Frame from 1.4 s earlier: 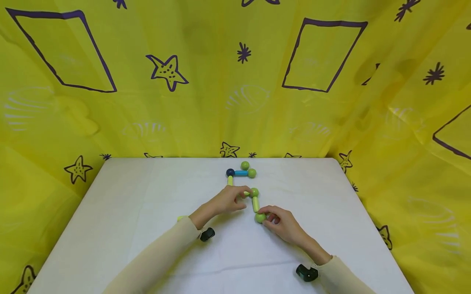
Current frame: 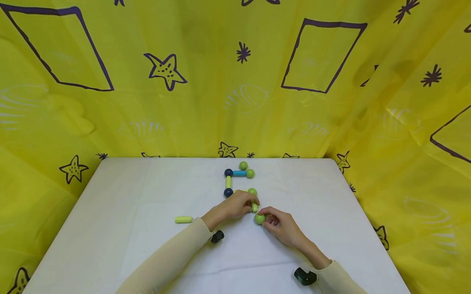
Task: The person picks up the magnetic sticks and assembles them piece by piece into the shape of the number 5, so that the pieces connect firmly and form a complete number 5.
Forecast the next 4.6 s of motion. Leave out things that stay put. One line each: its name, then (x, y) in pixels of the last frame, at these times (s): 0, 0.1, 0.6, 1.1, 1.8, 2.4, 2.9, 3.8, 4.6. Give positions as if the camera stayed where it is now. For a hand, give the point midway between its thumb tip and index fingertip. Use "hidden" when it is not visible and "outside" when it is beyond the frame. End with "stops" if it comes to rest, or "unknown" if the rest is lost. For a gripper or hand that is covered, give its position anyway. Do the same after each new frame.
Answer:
left hand: (259, 207) (259, 207) (258, 207) (258, 206) (232, 194) (202, 200) (190, 216) (189, 221) (197, 218)

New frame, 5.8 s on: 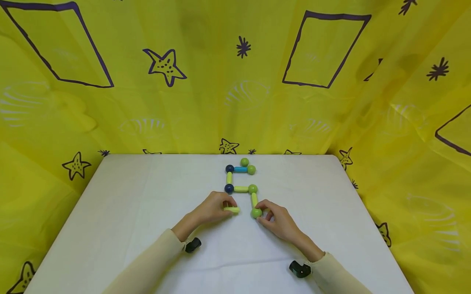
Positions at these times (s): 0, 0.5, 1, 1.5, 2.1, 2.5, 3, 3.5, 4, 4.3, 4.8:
light green magnetic stick: (232, 210) (241, 212) stops
left hand: (238, 212) (248, 213) (249, 213) (249, 214) (249, 206) (249, 192) (248, 168) (249, 159) stops

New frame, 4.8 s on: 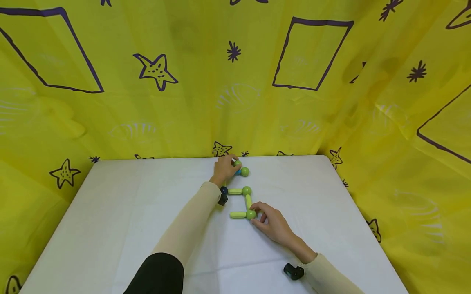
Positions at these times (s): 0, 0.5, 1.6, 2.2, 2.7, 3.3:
green magnetic ball: (238, 164) (237, 163) (225, 175) (218, 202) (221, 213) (222, 215)
left hand: (242, 163) (242, 162) (230, 176) (223, 202) (227, 214) (228, 215)

